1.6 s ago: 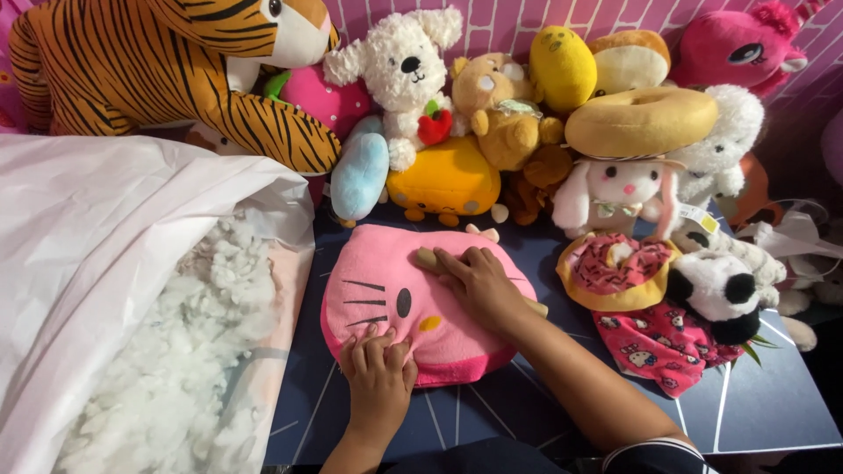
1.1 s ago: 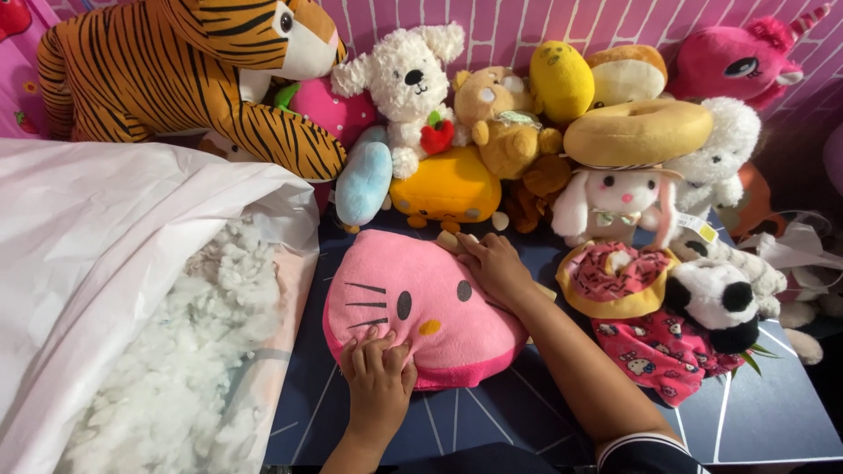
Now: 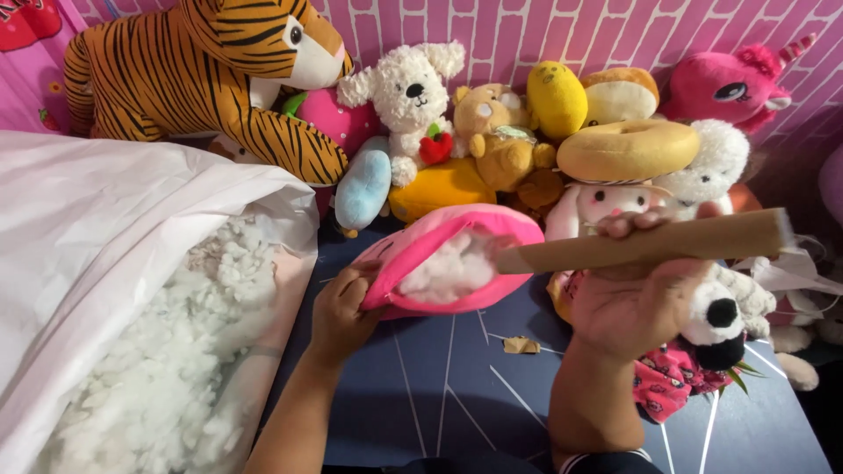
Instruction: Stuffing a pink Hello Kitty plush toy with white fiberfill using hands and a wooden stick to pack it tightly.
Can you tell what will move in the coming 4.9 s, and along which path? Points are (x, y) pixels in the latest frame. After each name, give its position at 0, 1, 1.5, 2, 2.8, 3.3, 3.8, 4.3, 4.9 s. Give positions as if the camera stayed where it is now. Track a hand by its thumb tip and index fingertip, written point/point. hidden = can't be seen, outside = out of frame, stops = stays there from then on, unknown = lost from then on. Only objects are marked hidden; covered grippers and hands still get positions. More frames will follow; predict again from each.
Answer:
brown tube-like stick: (645, 245) (440, 218) (465, 204) (498, 200) (519, 231) (465, 225) (510, 239) (557, 241) (530, 270)
left hand: (398, 295)/(380, 283) (402, 319)/(371, 272) (391, 294)/(369, 267) (390, 293)/(369, 267) (384, 292)/(365, 265) (384, 294)/(365, 264) (386, 293)/(372, 266) (389, 301)/(376, 272) (396, 311)/(381, 274)
right hand: (689, 263)/(709, 204) (421, 225)/(437, 233) (451, 214)/(452, 190) (494, 201)/(490, 210) (502, 216)/(509, 208) (454, 210)/(471, 204) (497, 225)/(518, 222) (547, 223)/(570, 214) (526, 262)/(532, 248)

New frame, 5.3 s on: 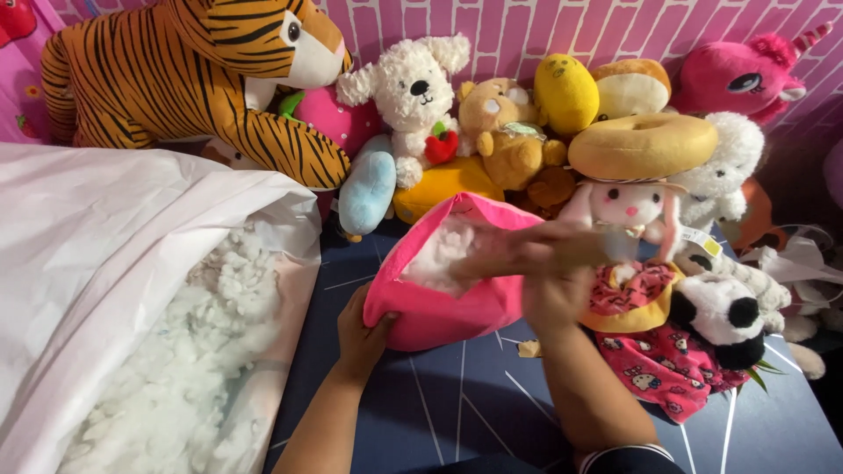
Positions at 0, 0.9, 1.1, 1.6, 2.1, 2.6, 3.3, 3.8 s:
pink Hello Kitty plush: (452, 274) (433, 325) (422, 341) (415, 334) (423, 318) (425, 317) (427, 312) (442, 308)
brown tube-like stick: (543, 257) (519, 289) (492, 313) (478, 290) (488, 297) (472, 317) (477, 282) (471, 298)
left hand: (401, 313)/(386, 280) (330, 352)/(347, 352) (342, 349)/(339, 321) (453, 353)/(412, 307) (430, 305)/(402, 255) (444, 338)/(393, 293) (445, 349)/(423, 304) (465, 352)/(434, 318)
right hand: (529, 250)/(543, 233) (508, 323)/(506, 304) (479, 341)/(477, 320) (466, 305)/(471, 259) (431, 293)/(434, 251) (436, 320)/(426, 276) (441, 271)/(435, 241) (438, 301)/(410, 270)

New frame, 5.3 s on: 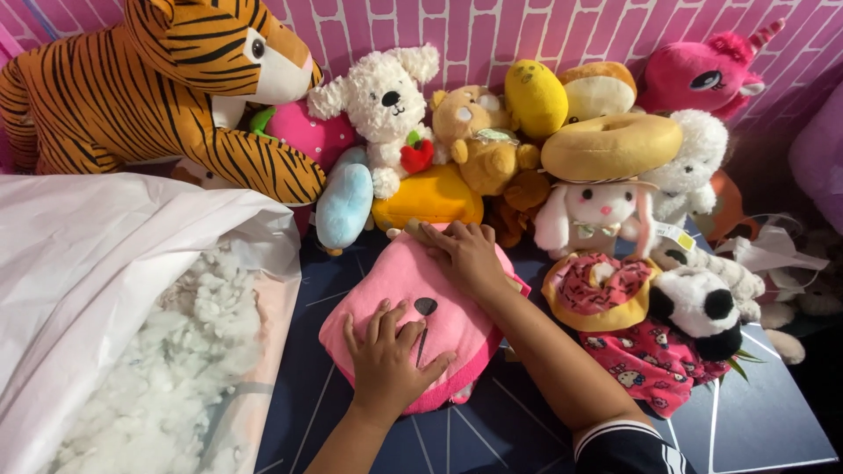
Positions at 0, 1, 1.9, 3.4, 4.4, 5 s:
pink Hello Kitty plush: (419, 319) (421, 318) (419, 317) (421, 319) (416, 336) (415, 333)
brown tube-like stick: (464, 257) (458, 258) (473, 243) (435, 294) (456, 297) (481, 254)
left hand: (451, 353)/(420, 328) (452, 353)/(418, 328) (449, 358)/(415, 333) (442, 362)/(406, 338) (453, 347)/(434, 316) (465, 344)/(449, 306)
right hand: (430, 251)/(421, 227) (420, 253)/(410, 229) (444, 241)/(433, 209) (410, 306)/(376, 273) (428, 297)/(410, 274) (456, 248)/(448, 217)

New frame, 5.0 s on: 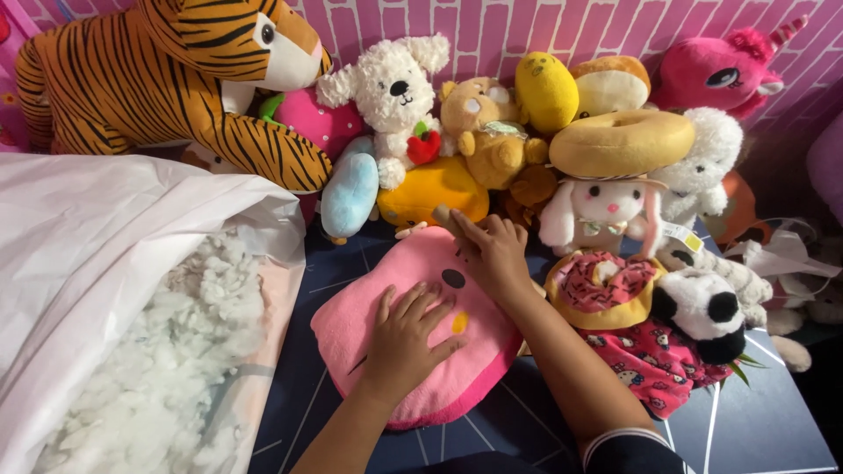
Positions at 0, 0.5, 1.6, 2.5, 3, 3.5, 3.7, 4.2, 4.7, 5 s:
pink Hello Kitty plush: (416, 327) (415, 337) (412, 334) (417, 332) (434, 330) (426, 334) (425, 341) (437, 333) (429, 333) (428, 338)
brown tube-like stick: (485, 250) (479, 271) (472, 264) (536, 211) (430, 342) (458, 248) (464, 247) (434, 352) (462, 267) (475, 248)
left hand: (466, 340)/(451, 301) (460, 362)/(442, 336) (443, 376)/(432, 355) (406, 423)/(422, 409) (412, 419)/(417, 413) (417, 410)/(423, 411) (421, 415)/(426, 413) (406, 438)/(427, 419) (424, 410)/(421, 419) (416, 421)/(424, 417)
right hand: (460, 244)/(453, 213) (449, 265)/(441, 240) (447, 261)/(437, 235) (525, 222)/(527, 188) (398, 342)/(374, 312) (429, 245)/(426, 224) (438, 243)/(435, 222) (404, 360)/(385, 329) (427, 257)/(424, 242) (452, 246)/(452, 223)

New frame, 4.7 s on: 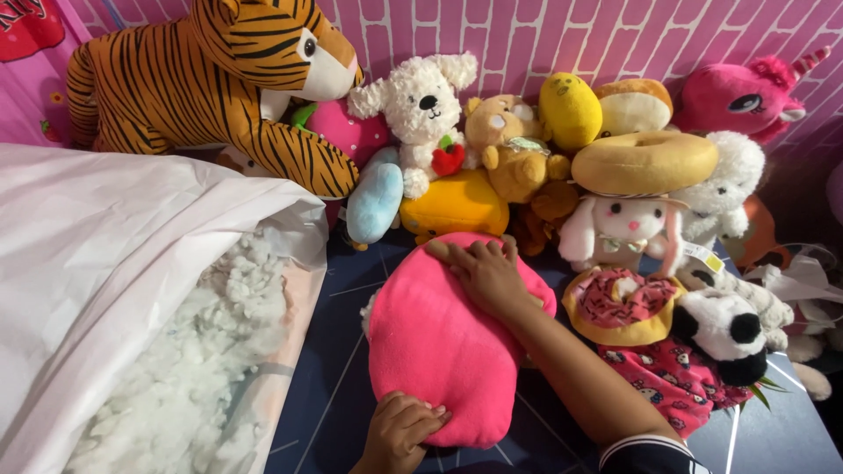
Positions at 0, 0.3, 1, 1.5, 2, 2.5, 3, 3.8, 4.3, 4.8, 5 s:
pink Hello Kitty plush: (450, 340) (449, 345) (421, 325) (455, 307) (453, 308) (449, 296) (453, 300) (439, 309) (434, 301) stops
brown tube-like stick: (483, 275) (496, 258) (547, 256) (518, 259) (581, 231) (630, 291) (594, 396) (518, 309) stops
left hand: (445, 416)/(441, 424) (437, 426)/(446, 422) (388, 412)/(355, 371) (393, 350)/(384, 289) (406, 331)/(380, 291) (384, 322)/(367, 287) (391, 326)/(371, 288) (374, 337)/(359, 303) (290, 321)/(240, 298) (248, 313)/(240, 305) (242, 307)/(217, 298)
right hand: (450, 264)/(447, 250) (474, 255)/(474, 233) (557, 245)/(557, 229) (507, 271)/(498, 251) (542, 227)/(609, 208) (620, 280)/(669, 286) (558, 401)/(546, 379) (464, 321)/(452, 283) (469, 323)/(452, 293) stops

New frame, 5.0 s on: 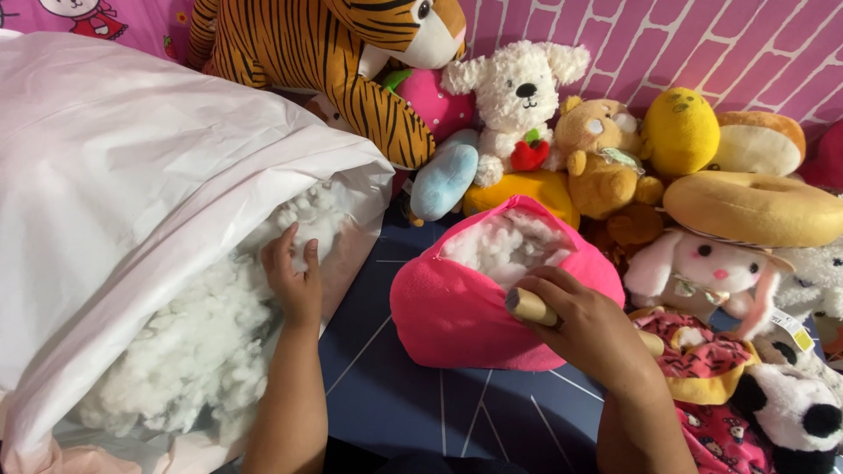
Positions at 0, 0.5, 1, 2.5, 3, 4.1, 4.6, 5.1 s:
pink Hello Kitty plush: (503, 290) (505, 287) (507, 289) (525, 312) (517, 307) (528, 314) (525, 305) (534, 315)
brown tube-like stick: (582, 324) (584, 323) (587, 324) (799, 360) (642, 286) (641, 295) (619, 277) (559, 240)
clump of white fiberfill: hidden (325, 211) (377, 211) (607, 278) stops
left hand: (315, 241)/(297, 226) (360, 249)/(333, 211) (358, 203)/(344, 201) (537, 346)/(517, 294) (539, 350)/(525, 308) (498, 356)/(507, 288) (480, 291)/(476, 291) (481, 288)/(469, 296)
right hand: (530, 322)/(522, 288) (526, 319)/(521, 289) (530, 321)/(524, 293) outside (647, 294)/(639, 258) (653, 293)/(658, 272) (627, 274)/(607, 251) (531, 242)/(549, 231)

